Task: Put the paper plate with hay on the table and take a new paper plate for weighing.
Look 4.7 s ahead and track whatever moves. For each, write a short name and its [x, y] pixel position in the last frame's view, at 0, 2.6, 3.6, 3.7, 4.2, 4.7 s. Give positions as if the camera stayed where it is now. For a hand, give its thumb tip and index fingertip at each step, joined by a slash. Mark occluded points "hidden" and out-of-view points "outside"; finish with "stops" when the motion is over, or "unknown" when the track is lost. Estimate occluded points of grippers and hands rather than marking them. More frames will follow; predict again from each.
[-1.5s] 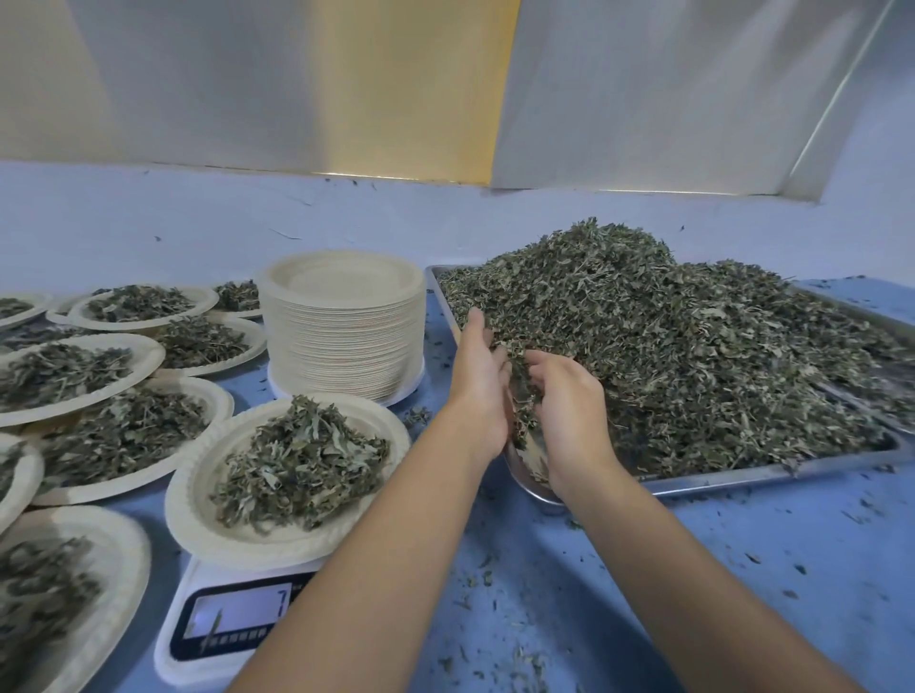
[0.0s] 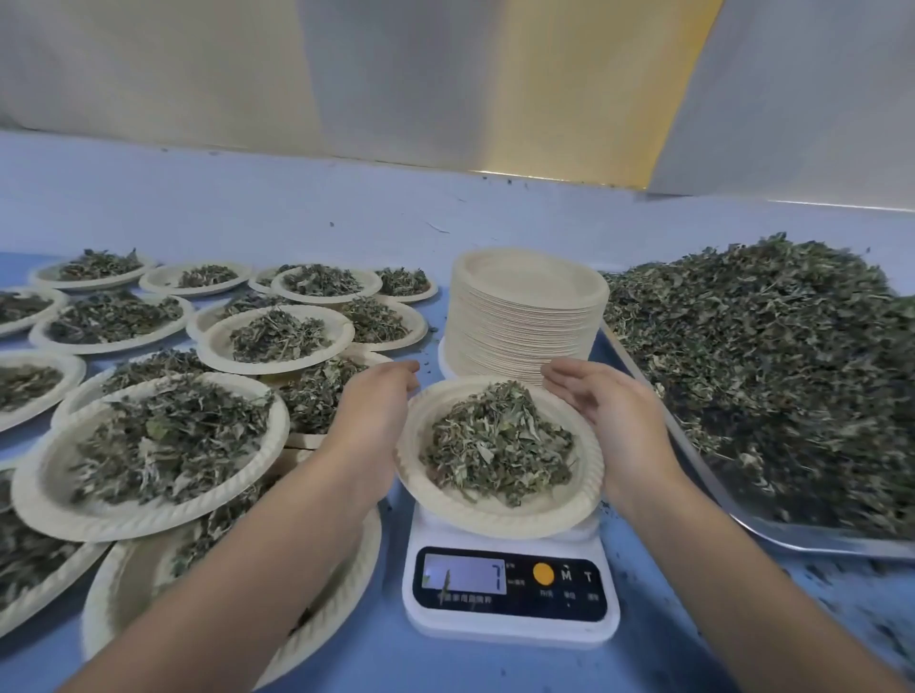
paper plate with hay: [500, 454] [213, 280] stops
left hand: [408, 385]/[419, 360] [202, 275]/[216, 275] [434, 275]/[452, 265] [440, 279]/[457, 270] [446, 282]/[467, 269] [453, 291]/[472, 277]
right hand: [568, 392]/[548, 365] [306, 259]/[296, 249] [529, 277]/[513, 264] [522, 279]/[507, 271] [515, 289]/[513, 296] [527, 293]/[503, 271]

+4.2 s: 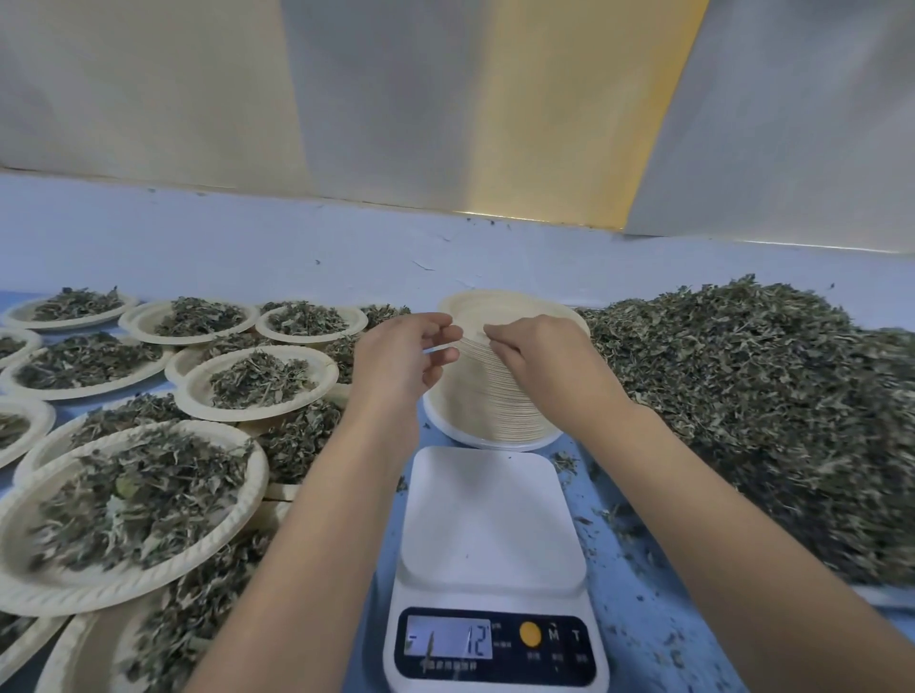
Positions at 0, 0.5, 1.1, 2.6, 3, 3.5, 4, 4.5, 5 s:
beige paper plate: [510, 314] [513, 315] [497, 307] [488, 510] stops
left hand: [429, 331]/[450, 318] [436, 339]/[455, 326] [424, 319]/[430, 341] [371, 461]/[384, 516] [384, 408]/[406, 453] [633, 370]/[683, 401] [669, 327]/[714, 348] [664, 323]/[705, 349] [638, 344]/[680, 364]
right hand: [498, 335]/[496, 340] [509, 339]/[486, 316] [482, 373]/[473, 350] [601, 480]/[585, 497] [633, 450]/[611, 459] [658, 487]/[726, 458] [707, 386]/[726, 346] [692, 400]/[713, 374] [669, 391]/[669, 404]

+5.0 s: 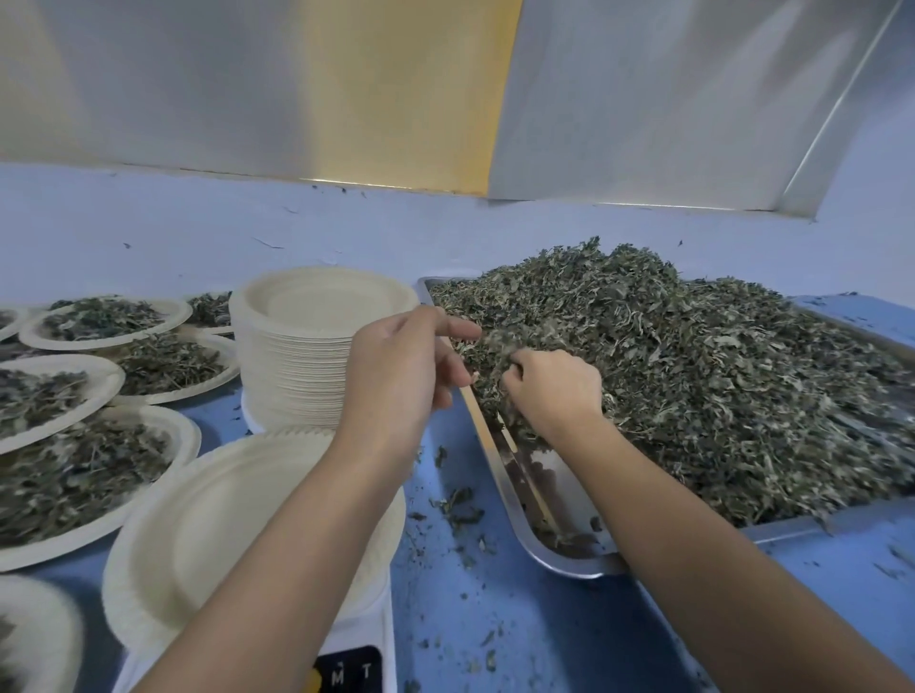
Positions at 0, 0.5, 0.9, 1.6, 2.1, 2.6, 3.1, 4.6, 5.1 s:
handful of dried hay leaves: hidden hidden hidden [514, 376] [549, 360] [561, 327] [319, 377] [218, 385] [203, 388]
left hand: [440, 315]/[484, 333] [427, 315]/[472, 331] [426, 325]/[475, 338] [433, 330]/[481, 343] [445, 340]/[491, 350] [389, 369]/[425, 375] [218, 297]/[285, 328] [170, 298]/[201, 320] [159, 285]/[199, 315]
right hand: [517, 360]/[521, 373] [491, 390]/[503, 366] [480, 388]/[487, 374] [495, 373]/[500, 364] [591, 317]/[581, 319] [581, 324]/[561, 303] [364, 314]/[335, 313] [285, 393]/[264, 432] [238, 382]/[208, 440]

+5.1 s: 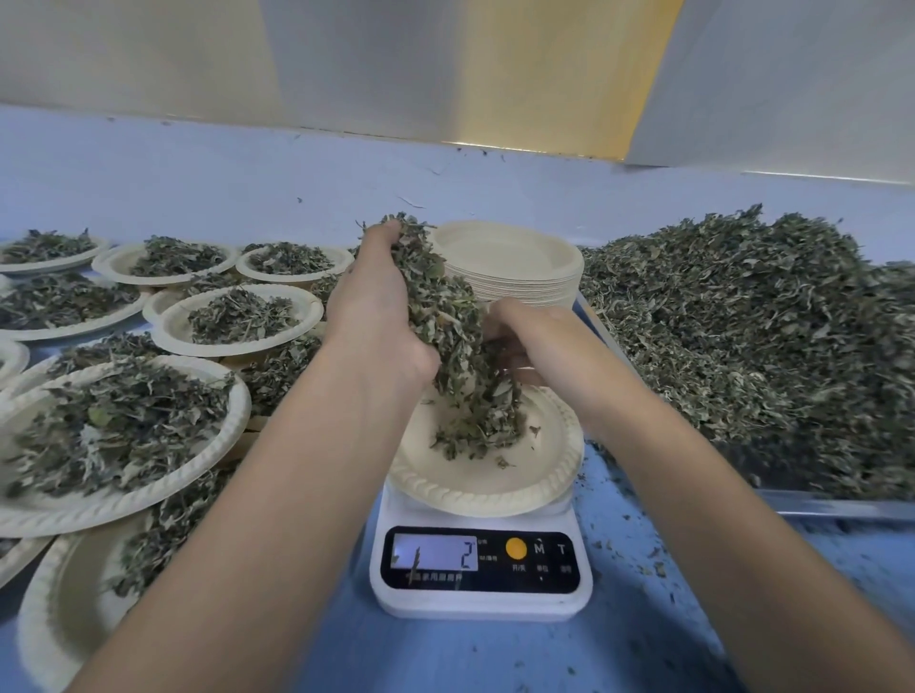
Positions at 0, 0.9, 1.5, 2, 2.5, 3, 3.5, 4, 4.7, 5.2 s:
handful of dried hay leaves: [436, 307] [430, 302] [406, 296] [399, 290] [423, 305] [441, 316] [398, 293] [403, 295] [456, 319] [421, 306]
left hand: [406, 220]/[425, 249] [409, 239]/[429, 260] [392, 247]/[394, 268] [373, 241]/[382, 262] [402, 256]/[404, 273] [421, 269]/[426, 283] [381, 255]/[393, 273] [391, 259]/[401, 274] [454, 284]/[463, 284] [418, 270]/[427, 279]
right hand: [471, 303]/[454, 345] [444, 294]/[438, 283] [480, 318]/[474, 314] [457, 339]/[463, 343] [433, 328]/[446, 311] [451, 352]/[456, 330] [464, 338]/[472, 361] [472, 321]/[470, 331] [463, 327]/[467, 304] [482, 310]/[491, 344]

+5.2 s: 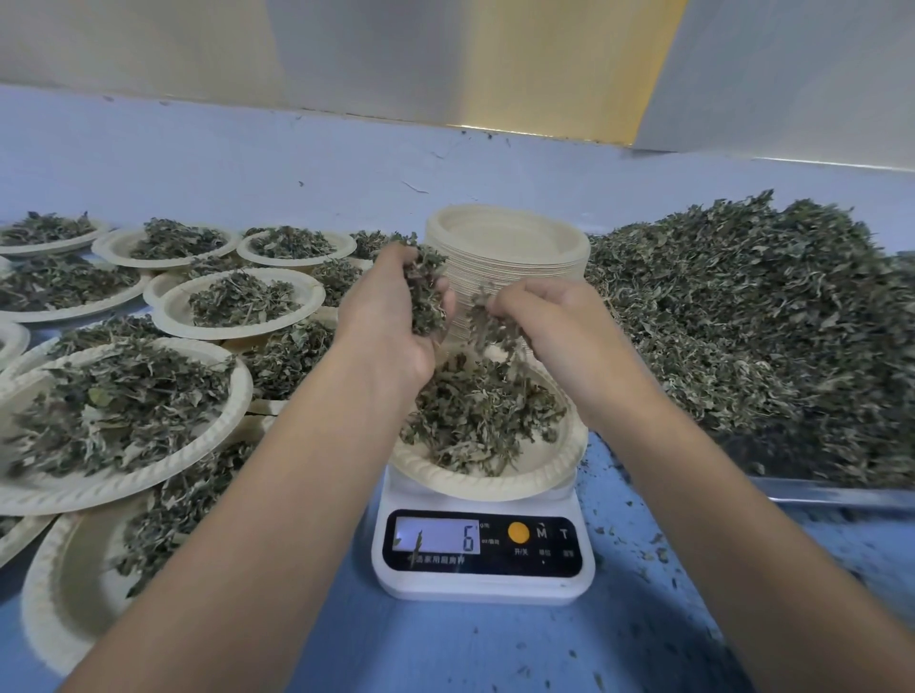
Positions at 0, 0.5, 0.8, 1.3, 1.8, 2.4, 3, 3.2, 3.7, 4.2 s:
handful of dried hay leaves: [425, 289] [442, 292] [472, 299] [422, 278] [435, 283] [588, 288] [730, 368] [737, 396] hidden hidden
left hand: [421, 252]/[431, 261] [441, 259]/[450, 264] [479, 272]/[484, 272] [422, 243]/[431, 251] [435, 249]/[444, 258] [591, 261]/[602, 267] [728, 335]/[740, 339] [795, 328]/[755, 326] [730, 326]/[714, 315] [678, 292]/[675, 302]
right hand: [486, 293]/[495, 328] [453, 307]/[455, 276] [463, 303]/[466, 289] [503, 292]/[498, 277] [495, 295]/[488, 281] [601, 285]/[596, 272] [740, 333]/[726, 340] [764, 339]/[741, 350] [755, 360]/[724, 324] [722, 355]/[697, 363]

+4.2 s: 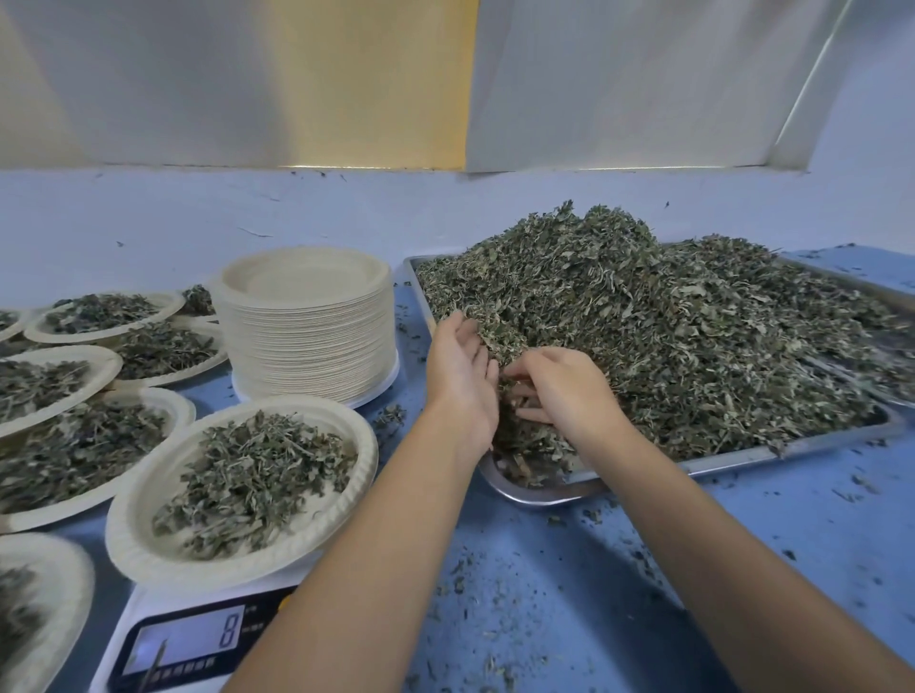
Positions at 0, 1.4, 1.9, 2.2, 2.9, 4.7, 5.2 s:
beige paper plate: [246, 489] [246, 489] [253, 488] [258, 489] [76, 429] outside outside
left hand: [468, 312]/[481, 319] [219, 341]/[244, 314] [148, 394]/[180, 358] [171, 412]/[198, 381] outside/[13, 370] unknown
right hand: [521, 364]/[501, 376] [338, 351]/[299, 342] [347, 379]/[308, 374] [343, 384]/[306, 378] [195, 334]/[155, 327] outside outside

